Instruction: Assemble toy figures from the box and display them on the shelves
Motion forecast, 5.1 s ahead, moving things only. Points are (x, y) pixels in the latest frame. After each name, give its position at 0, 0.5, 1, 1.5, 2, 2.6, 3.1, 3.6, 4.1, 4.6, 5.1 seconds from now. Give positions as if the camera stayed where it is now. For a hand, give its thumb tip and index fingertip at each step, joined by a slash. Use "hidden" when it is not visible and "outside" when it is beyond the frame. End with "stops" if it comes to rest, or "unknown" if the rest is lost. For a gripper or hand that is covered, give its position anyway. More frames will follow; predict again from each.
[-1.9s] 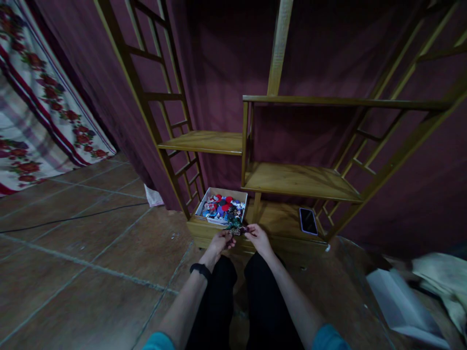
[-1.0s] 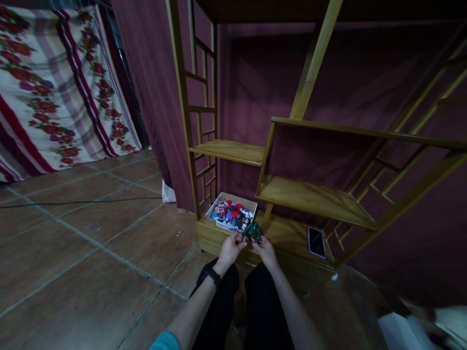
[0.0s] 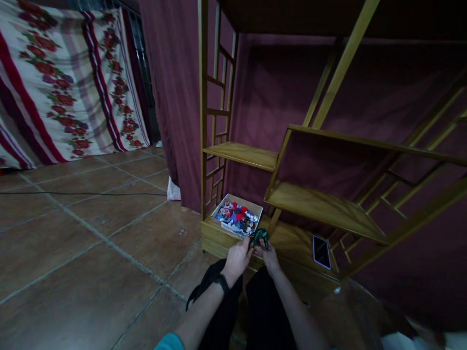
green and black toy figure: (259, 238) (260, 244) (257, 244) (256, 243) (249, 233) (248, 234) (249, 234) (252, 236) stops

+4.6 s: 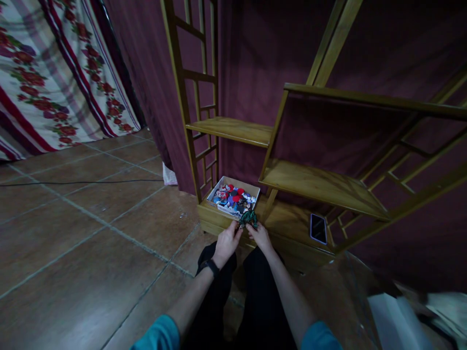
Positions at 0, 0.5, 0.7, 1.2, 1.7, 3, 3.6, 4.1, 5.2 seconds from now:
green and black toy figure: (248, 219) (248, 219) (249, 219) (256, 223) (257, 225) (259, 225) (257, 226) (258, 226) (251, 220)
left hand: (242, 231)/(240, 226) (242, 231)/(240, 227) (242, 231)/(241, 227) (245, 238)/(248, 227) (243, 239)/(249, 226) (240, 237)/(251, 225) (241, 238)/(250, 226) (241, 239)/(251, 226) (244, 234)/(245, 231)
right hand: (248, 226)/(249, 226) (248, 226)/(249, 225) (249, 226)/(249, 225) (254, 227)/(254, 223) stops

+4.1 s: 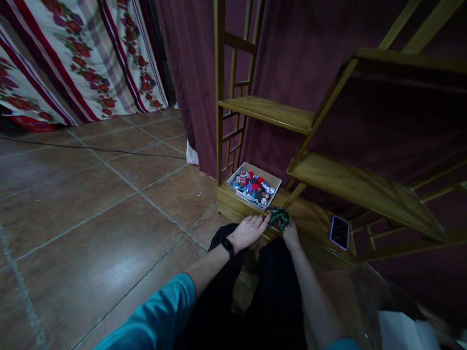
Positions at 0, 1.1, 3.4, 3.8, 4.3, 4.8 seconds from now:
green and black toy figure: (279, 217) (271, 210) (272, 207) (272, 209) (270, 209) (265, 203)
left hand: (261, 226)/(272, 216) (263, 223)/(264, 220) (269, 227)/(269, 211) (265, 222)/(266, 210) (263, 221)/(264, 216) (259, 216)/(260, 208)

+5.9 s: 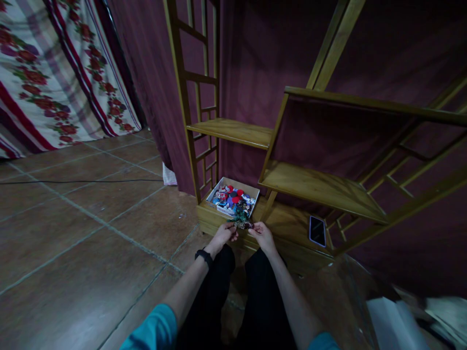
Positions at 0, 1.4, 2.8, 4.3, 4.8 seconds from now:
green and black toy figure: (240, 217) (241, 216) (244, 217) (248, 223) (249, 224)
left hand: (240, 226)/(240, 230) (239, 227)/(239, 227) (243, 232)/(238, 228) (245, 238)/(241, 231) (246, 239)/(241, 232)

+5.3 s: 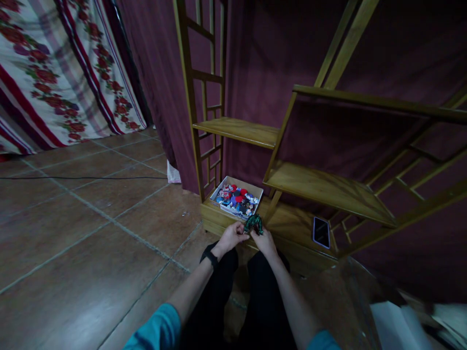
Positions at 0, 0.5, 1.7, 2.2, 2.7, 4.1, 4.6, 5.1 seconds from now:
green and black toy figure: (253, 224) (254, 224) (253, 223) (253, 224) (255, 225) (255, 230) (244, 216) (245, 214)
left hand: (251, 238)/(244, 233) (251, 238)/(245, 233) (250, 237)/(245, 232) (248, 236)/(244, 233) (250, 238)/(246, 235) (240, 238)/(246, 230) (244, 230)/(244, 229) (245, 229)/(245, 230)

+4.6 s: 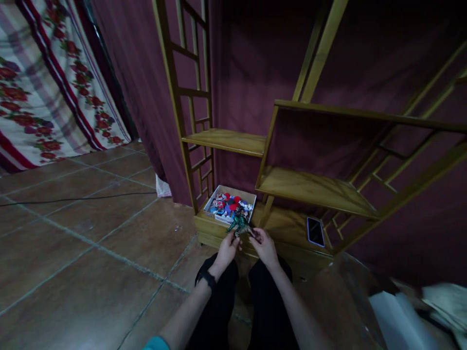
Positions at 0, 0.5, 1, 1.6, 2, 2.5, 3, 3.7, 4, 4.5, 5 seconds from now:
right hand: (253, 239)/(252, 230) (251, 239)/(249, 229) (255, 234)/(253, 226) (254, 233)/(252, 225) (252, 234)/(249, 223) (247, 238)/(246, 222) (247, 240)/(245, 224) (249, 234)/(248, 231) (251, 234)/(250, 233) (251, 235)/(251, 233) (249, 237)/(250, 228)

